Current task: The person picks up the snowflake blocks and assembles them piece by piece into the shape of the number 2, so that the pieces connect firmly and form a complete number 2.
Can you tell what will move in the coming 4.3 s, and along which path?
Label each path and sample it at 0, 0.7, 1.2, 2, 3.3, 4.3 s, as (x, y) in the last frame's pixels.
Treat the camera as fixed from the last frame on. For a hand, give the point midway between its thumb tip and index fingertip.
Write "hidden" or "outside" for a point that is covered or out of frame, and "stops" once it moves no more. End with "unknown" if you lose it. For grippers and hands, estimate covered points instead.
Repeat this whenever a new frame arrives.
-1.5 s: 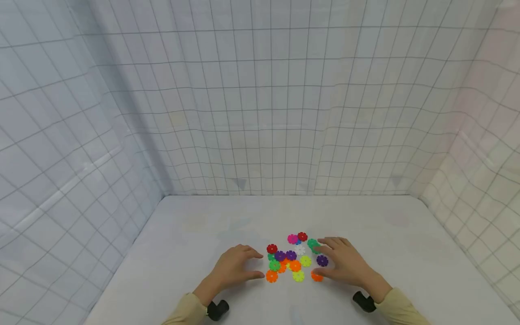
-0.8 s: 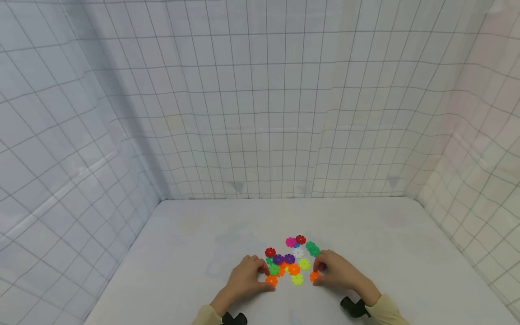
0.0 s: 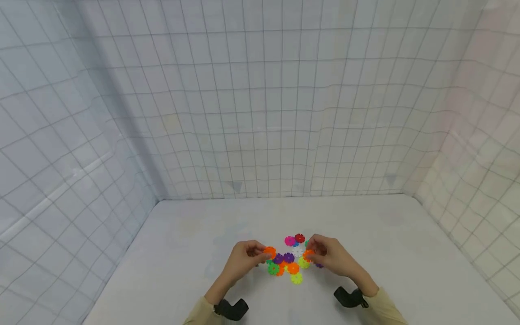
orange snowflake block: (271, 253) (279, 237) (281, 239) (281, 243) (273, 230) (270, 227)
orange snowflake block: (309, 255) (295, 236) (294, 239) (294, 244) (284, 228) (281, 224)
purple snowflake block: (319, 265) (319, 265) (319, 265) (319, 265) (319, 265) (312, 257)
left hand: (261, 255) (269, 239) (271, 241) (270, 245) (262, 233) (258, 230)
right hand: (299, 255) (292, 236) (291, 242) (291, 250) (307, 242) (302, 254)

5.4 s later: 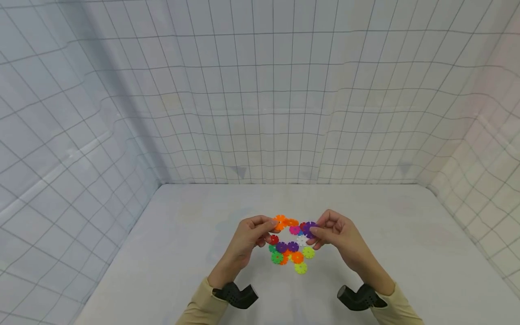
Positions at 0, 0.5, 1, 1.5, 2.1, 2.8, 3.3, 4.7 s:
orange snowflake block: (292, 223) (293, 225) (295, 228) (295, 229) (296, 231) stops

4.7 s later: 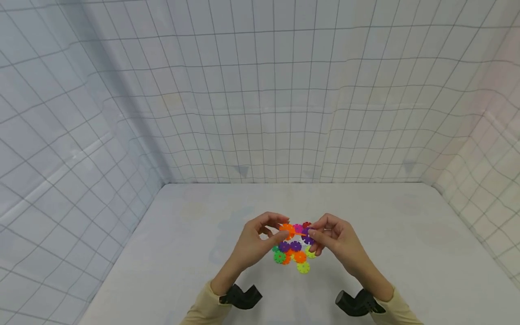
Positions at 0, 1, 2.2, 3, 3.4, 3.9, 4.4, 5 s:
orange snowflake block: (287, 231) hidden hidden (275, 229) (274, 233) (276, 236) (269, 232) (277, 240)
orange snowflake block: (298, 234) (280, 225) (280, 223) (280, 223) (280, 226) (284, 228) stops
purple snowflake block: (308, 236) (290, 224) (289, 222) (290, 221) (291, 223) (294, 226) stops
green snowflake block: hidden (322, 237) (326, 238) (310, 225) (309, 228) stops
left hand: (280, 229) (273, 227) (270, 225) (270, 224) (270, 225) (274, 229) stops
right hand: (301, 233) (313, 240) (314, 240) (304, 226) (305, 231) (305, 233) (302, 238) (303, 238)

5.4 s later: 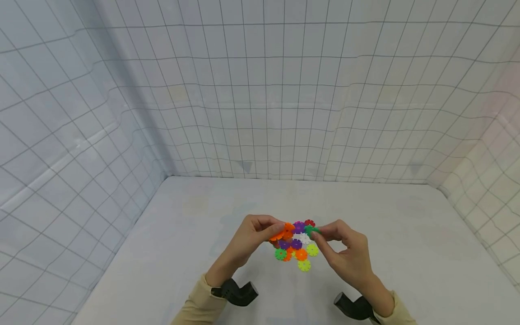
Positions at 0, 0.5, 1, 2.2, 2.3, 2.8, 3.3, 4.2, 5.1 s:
orange snowflake block: (277, 237) (277, 237) (272, 229) (277, 237) (278, 237) (277, 237) (272, 230) (265, 224) (261, 221)
orange snowflake block: (288, 229) (289, 231) (290, 227) (288, 231) (288, 231) (288, 233) (287, 227) (279, 219) (276, 217)
purple snowflake block: (299, 227) (300, 230) (299, 226) (298, 231) (298, 232) (298, 235) (296, 226) (290, 219) (285, 216)
green snowflake block: (311, 231) (311, 232) (311, 231) (307, 234) (308, 235) (308, 236) (306, 231) (300, 226) (295, 219)
left hand: (277, 228) (277, 228) (279, 228) (278, 228) (278, 229) (278, 230) (279, 228) (274, 222) (269, 217)
right hand: (306, 235) (307, 235) (306, 237) (304, 238) (304, 238) (305, 238) (300, 238) (306, 247) (306, 243)

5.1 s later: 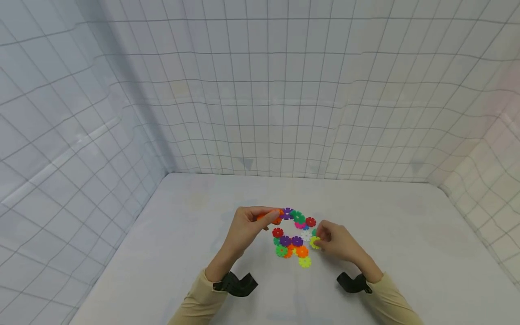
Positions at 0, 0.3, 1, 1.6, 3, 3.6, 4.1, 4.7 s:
orange snowflake block: (263, 218) (273, 223) (275, 222) (277, 225) (272, 225) hidden hidden (282, 217)
orange snowflake block: (279, 214) (279, 215) (279, 215) (281, 218) (285, 222) hidden hidden (293, 215)
purple snowflake block: (288, 213) (286, 215) (287, 215) (288, 218) (295, 221) (291, 228) (297, 221) (302, 214)
green snowflake block: (297, 217) (296, 215) (297, 217) (298, 220) (305, 226) (299, 238) (301, 245) (311, 220)
yellow snowflake block: (315, 242) (315, 229) (317, 235) (321, 233) (321, 233) (311, 241) (311, 246) (325, 229)
left hand: (272, 214) (270, 213) (271, 214) (272, 217) (282, 225) (287, 239) (287, 247) (272, 207)
right hand: (307, 240) (308, 227) (309, 232) (315, 230) (312, 231) (303, 241) (302, 244) (313, 228)

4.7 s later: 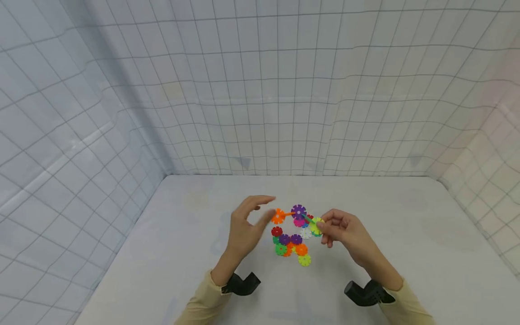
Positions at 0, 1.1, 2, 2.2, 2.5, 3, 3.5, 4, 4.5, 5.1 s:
orange snowflake block: (278, 216) (298, 193) (296, 195) (295, 194) (293, 194) (286, 196) (289, 189) stops
orange snowflake block: (289, 214) (311, 193) (309, 195) (308, 195) (307, 194) (298, 197) (299, 194) (298, 197) (297, 199) (299, 195)
purple snowflake block: (298, 212) (320, 195) (318, 196) (318, 196) (316, 196) (309, 199) (309, 197) (307, 202) (306, 205) (308, 199)
green snowflake block: (307, 218) (330, 204) (328, 206) (328, 206) (325, 206) (318, 210) (315, 211) (310, 214) (309, 217) (312, 213)
yellow snowflake block: (317, 227) (336, 214) (335, 217) (334, 216) (333, 215) (323, 219) (317, 221) (312, 225) (311, 228) (315, 223)
red snowflake block: (277, 231) (268, 234) (265, 237) (264, 240) (263, 238) (304, 230) (304, 232) (305, 236) (305, 238) (308, 232)
left hand: (267, 206) (270, 236) (262, 240) (259, 242) (255, 237) (293, 234) (295, 236) stops
right hand: (310, 226) (331, 213) (329, 215) (329, 215) (327, 215) (318, 218) (313, 221) (306, 225) (306, 229) (310, 224)

